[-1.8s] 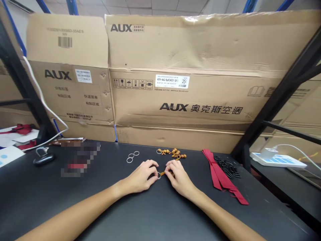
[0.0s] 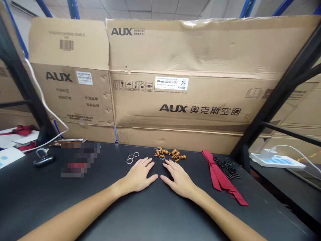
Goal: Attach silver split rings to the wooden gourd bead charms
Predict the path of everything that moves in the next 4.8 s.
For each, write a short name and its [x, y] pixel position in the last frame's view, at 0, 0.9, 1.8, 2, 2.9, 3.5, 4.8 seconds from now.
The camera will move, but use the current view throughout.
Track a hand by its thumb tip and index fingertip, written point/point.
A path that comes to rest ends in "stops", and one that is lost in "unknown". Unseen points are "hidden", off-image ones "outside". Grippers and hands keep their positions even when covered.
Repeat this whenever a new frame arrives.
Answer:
silver split ring: [136, 154] [153, 163] [155, 170] [155, 170] [154, 171] [157, 175] [158, 177]
wooden gourd bead charm: [182, 157] [178, 161] [166, 174] [166, 173] [168, 175] stops
left hand: [157, 176]/[155, 163] [155, 174]/[156, 171] [154, 172]/[155, 173] [154, 172]/[155, 174] [153, 171]/[152, 175] [156, 172]/[155, 178] [161, 183]/[156, 180]
right hand: [162, 176]/[163, 164] [180, 165]/[178, 161] [168, 174]/[166, 176] [167, 172]/[168, 177] [166, 174]/[166, 176] [163, 174]/[164, 178] [164, 175]/[165, 179]

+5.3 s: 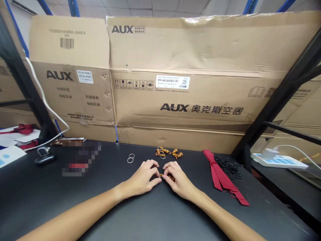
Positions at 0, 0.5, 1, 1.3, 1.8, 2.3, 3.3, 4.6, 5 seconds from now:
silver split ring: [160, 176] [159, 176] [159, 176] [159, 176] [158, 173] [157, 156] stops
wooden gourd bead charm: [169, 177] [169, 176] [169, 177] [167, 176] [164, 172] [163, 157] stops
silver split ring: [130, 160] [130, 160] [130, 160] [130, 160] [130, 160] [130, 160] [130, 160] [131, 160] [147, 162]
left hand: [160, 179]/[158, 179] [159, 177]/[158, 180] [159, 177]/[158, 180] [160, 179]/[159, 180] [158, 176]/[157, 177] [158, 176]/[156, 164] [158, 180]/[157, 162] [160, 179]/[154, 163] [160, 180]/[161, 169]
right hand: [165, 174]/[166, 178] [164, 175]/[165, 178] [165, 175]/[165, 178] [165, 174]/[166, 177] [167, 170]/[167, 170] [166, 173]/[165, 167] [161, 185]/[157, 166] unknown

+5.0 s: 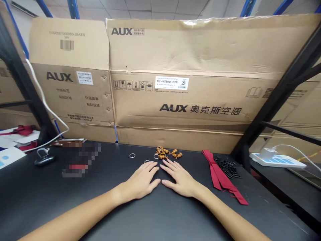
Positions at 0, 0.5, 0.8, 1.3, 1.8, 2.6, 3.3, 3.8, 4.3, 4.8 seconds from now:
silver split ring: [147, 162] [148, 162] [153, 165] [153, 165] [155, 170] [155, 172] [157, 174] stops
wooden gourd bead charm: [178, 155] [177, 156] [177, 158] [171, 164] [170, 168] [166, 174] [163, 177] [164, 175] stops
left hand: [159, 180]/[161, 169] [154, 173]/[150, 162] [155, 173]/[154, 166] [155, 174]/[155, 166] [154, 171]/[156, 171] [154, 173]/[153, 175] [155, 172]/[156, 177] stops
right hand: [163, 182]/[160, 166] [175, 164]/[173, 158] [179, 162]/[176, 158] [174, 168]/[171, 161] [173, 169]/[169, 170] [165, 177]/[163, 173] [164, 177]/[161, 180] [164, 175]/[161, 177] [164, 175]/[163, 175] [165, 171]/[165, 174]

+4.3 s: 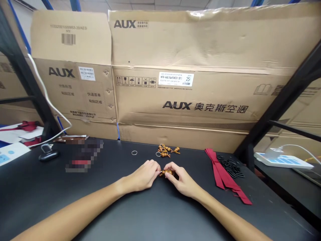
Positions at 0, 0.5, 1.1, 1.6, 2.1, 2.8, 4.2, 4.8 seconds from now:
silver split ring: [160, 172] [160, 172] [159, 173] [159, 172] [159, 171] [159, 170] [158, 169] [156, 155]
wooden gourd bead charm: [167, 172] [168, 171] [167, 173] [167, 171] [166, 170] [166, 170] [166, 169] [164, 157]
left hand: [158, 171]/[160, 175] [158, 171]/[159, 175] [161, 177]/[156, 177] [160, 176]/[159, 175] [160, 175]/[158, 175] [158, 171]/[158, 174] [159, 174]/[156, 175] [158, 172]/[158, 160]
right hand: [166, 172]/[165, 173] [168, 169]/[167, 171] [166, 173]/[165, 173] [167, 170]/[165, 170] [168, 170]/[167, 170] [168, 170]/[168, 170] [167, 171]/[171, 178] [166, 173]/[167, 162]

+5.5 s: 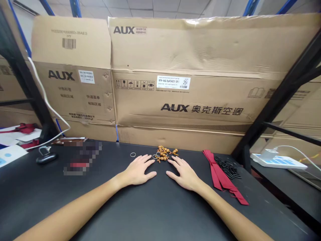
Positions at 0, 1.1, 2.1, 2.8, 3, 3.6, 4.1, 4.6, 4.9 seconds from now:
silver split ring: [133, 155] [133, 155] [135, 155] [156, 167] [157, 168] [155, 170] [152, 171] [158, 172] [159, 172]
wooden gourd bead charm: [175, 151] [175, 151] [174, 154] [171, 164] [171, 168] [167, 172] [166, 174] [167, 171] [166, 171]
left hand: [156, 174]/[156, 161] [157, 176]/[159, 167] [152, 168]/[146, 157] [155, 172]/[160, 168] [154, 171]/[158, 170] [155, 172]/[155, 173] [152, 170]/[152, 174] [156, 171]/[156, 177] [157, 170]/[157, 176]
right hand: [168, 172]/[168, 161] [163, 180]/[163, 166] [177, 161]/[173, 151] [181, 169]/[169, 160] [177, 168]/[168, 165] [171, 175]/[166, 170] [168, 177]/[165, 176] [166, 173]/[166, 173] [165, 172]/[165, 171]

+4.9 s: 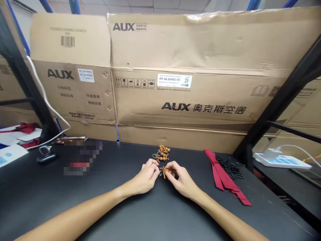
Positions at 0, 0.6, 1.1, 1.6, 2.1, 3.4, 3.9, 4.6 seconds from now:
left hand: [158, 170]/[158, 176] [159, 171]/[158, 178] [159, 171]/[157, 179] [160, 180]/[154, 177] [158, 175]/[159, 179] stops

